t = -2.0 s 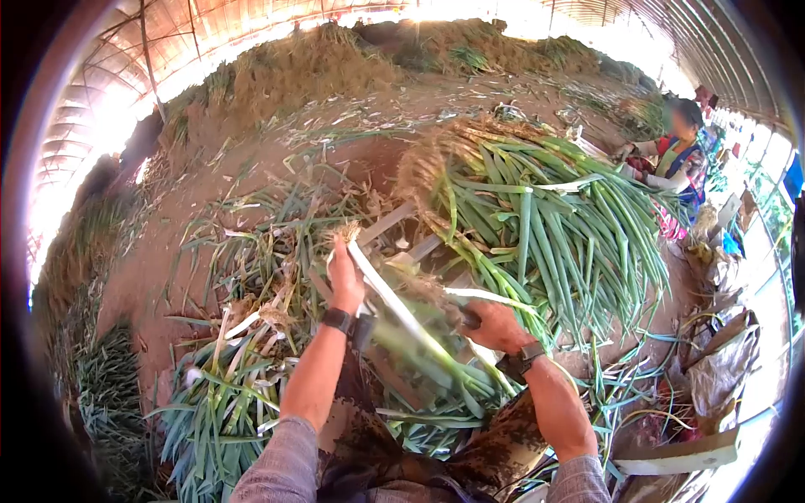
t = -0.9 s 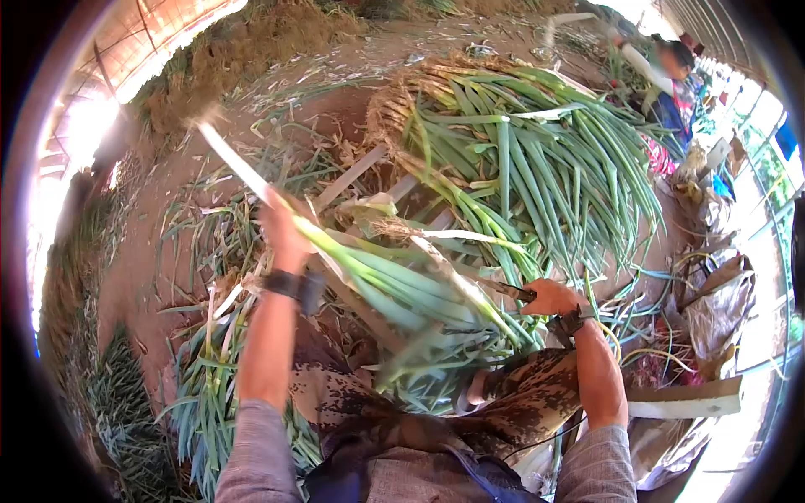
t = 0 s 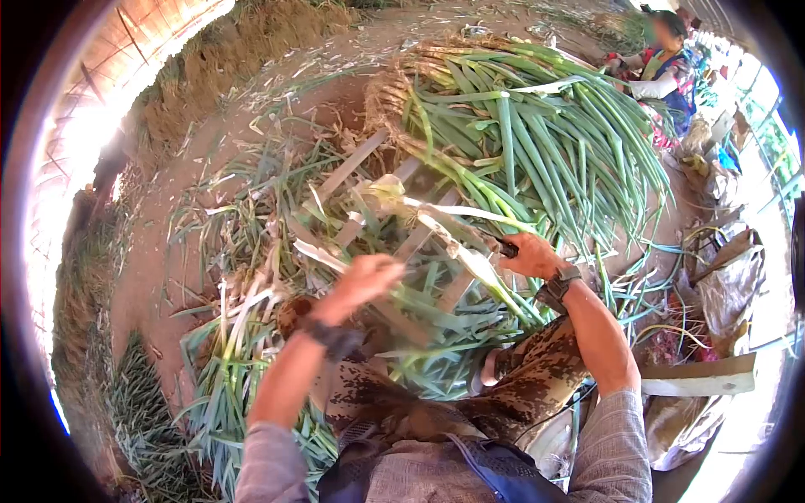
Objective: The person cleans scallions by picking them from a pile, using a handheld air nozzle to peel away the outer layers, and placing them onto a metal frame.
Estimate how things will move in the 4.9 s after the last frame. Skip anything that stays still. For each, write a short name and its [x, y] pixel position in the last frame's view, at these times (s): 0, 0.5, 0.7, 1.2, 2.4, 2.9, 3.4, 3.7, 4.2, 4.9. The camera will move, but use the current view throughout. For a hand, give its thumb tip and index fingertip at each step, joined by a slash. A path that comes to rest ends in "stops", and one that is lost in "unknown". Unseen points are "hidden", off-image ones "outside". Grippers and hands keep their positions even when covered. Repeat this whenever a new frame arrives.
air nozzle with yellow hose: [493, 243] [514, 251] [501, 261] [490, 255] [466, 221] [455, 220] [480, 252] [489, 247] [520, 246] [525, 249]
long scallion: [485, 274] [473, 253] [433, 233] [440, 233] [437, 230] [426, 237] [236, 180] [136, 257] hidden hidden
scallion leaf with white sheath: [333, 262] [333, 262] [333, 262] [333, 262] [333, 262] [333, 262] [333, 262] [333, 262] [333, 262] [333, 191]
left hand: [402, 265]/[400, 263] [429, 208]/[434, 210] [374, 183]/[386, 189] [399, 210]/[400, 213] [399, 187]/[407, 182] [373, 184]/[384, 184] [162, 120]/[173, 122] [110, 156]/[106, 156] [416, 278]/[423, 235] [296, 172]/[301, 170]
right hand: [500, 258]/[502, 243] [522, 268]/[531, 259] [508, 273]/[515, 264] [503, 267]/[505, 253] [477, 233]/[474, 214] [461, 236]/[462, 215] [489, 268]/[493, 247] [501, 267]/[509, 252] [529, 265]/[537, 255] [533, 265]/[537, 255]

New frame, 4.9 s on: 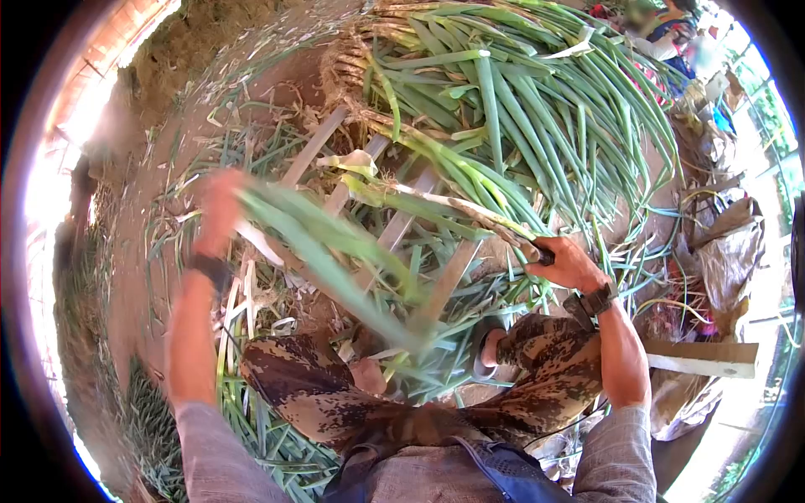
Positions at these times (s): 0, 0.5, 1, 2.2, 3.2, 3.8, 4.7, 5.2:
air nozzle with yellow hose: [521, 244] [547, 251] [548, 269] [529, 241] [472, 272] [451, 266] [448, 254] [421, 233]
slender scallion: [501, 223] [501, 223] [487, 224] [458, 183] [407, 243] hidden hidden hidden
thick leafy scallion: hidden [458, 163] [458, 163] [438, 149] [352, 240] [357, 241] [328, 239] [335, 236]
scallion leaf with white sheath: [270, 226] [322, 151] [322, 151] [322, 151] hidden hidden hidden hidden
left hand: [242, 183]/[248, 179] [444, 214]/[443, 208] [445, 186]/[442, 190] [409, 134]/[394, 147] [380, 234]/[385, 232] [371, 233]/[374, 231] [297, 187]/[303, 180] [286, 183]/[322, 165]
right hand: [530, 264]/[535, 249] [556, 268]/[562, 259] [559, 287]/[562, 276] [538, 258]/[539, 242] [485, 280]/[491, 266] [462, 282]/[471, 264] [463, 269]/[463, 245] [443, 248]/[437, 228]

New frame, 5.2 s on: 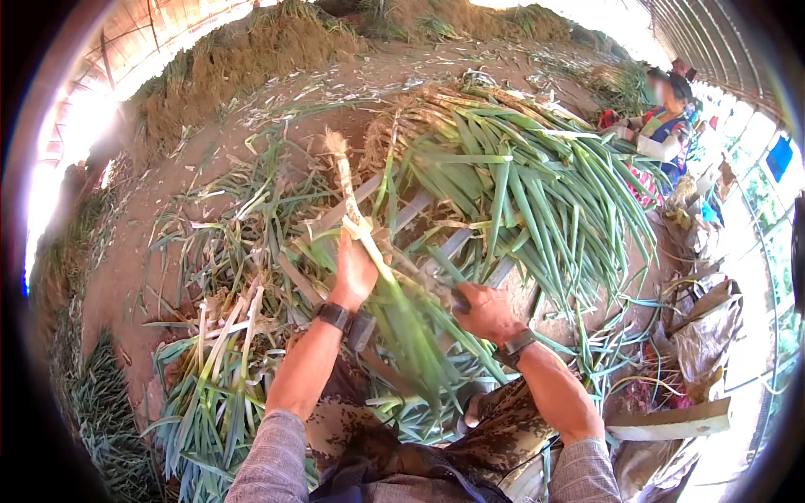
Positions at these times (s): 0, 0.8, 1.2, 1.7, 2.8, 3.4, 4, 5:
air nozzle with yellow hose: [440, 289] [447, 257] [444, 247] [453, 283] [481, 318] [468, 300] [440, 289] [433, 283]
slender scallion: hidden hidden hidden [442, 304] [438, 302] [426, 297] [408, 297] [395, 317]
left hand: [342, 224]/[371, 219] [372, 225]/[409, 249] [386, 226]/[408, 253] [339, 221]/[371, 233] [427, 303]/[431, 304] [416, 281]/[421, 279] [408, 292]/[416, 286] [385, 293]/[400, 301]
right hand: [456, 304]/[453, 288] [455, 281]/[462, 266] [453, 268]/[458, 256] [466, 298]/[466, 283] [498, 331]/[502, 323] [480, 313]/[482, 301] [453, 301]/[455, 288] [446, 302]/[448, 284]

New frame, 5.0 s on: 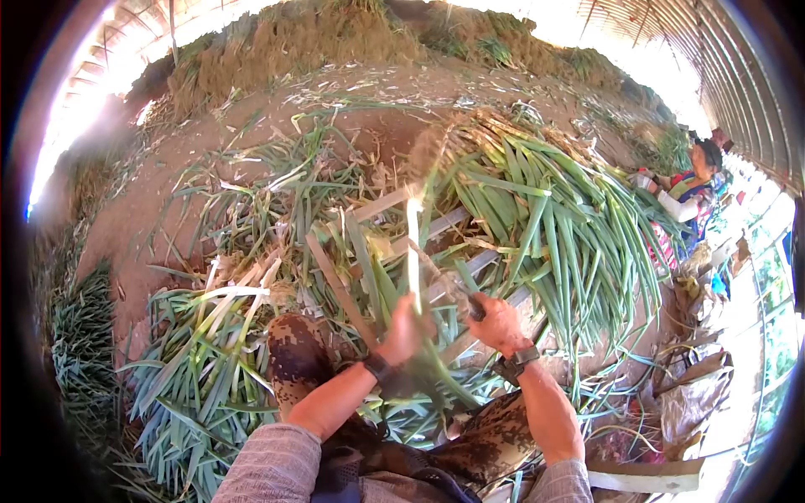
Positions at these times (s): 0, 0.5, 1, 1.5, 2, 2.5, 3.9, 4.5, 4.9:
air nozzle with yellow hose: [458, 292] [489, 318] [499, 318] [523, 315] [542, 344] [453, 300] [380, 290] [467, 289] [481, 306]
slender scallion: [418, 314] [148, 210] hidden hidden hidden hidden hidden hidden hidden
bunch of loose scallion leaves: [375, 277] [375, 277] [375, 277] [337, 125] hidden hidden hidden hidden hidden
left hand: [411, 291]/[423, 301] [121, 117]/[133, 128] [397, 284]/[385, 292] [331, 84]/[327, 67] [477, 414]/[487, 382] [474, 374]/[489, 358] [389, 287]/[399, 294] [485, 333]/[486, 329] [472, 364]/[473, 368]
right hand: [467, 312]/[472, 296] [497, 334]/[503, 328] [505, 335]/[510, 326] [523, 331]/[532, 319] [533, 368]/[543, 360] [441, 321]/[450, 328] [560, 349]/[561, 339] [451, 356]/[496, 287] [475, 351]/[477, 333]

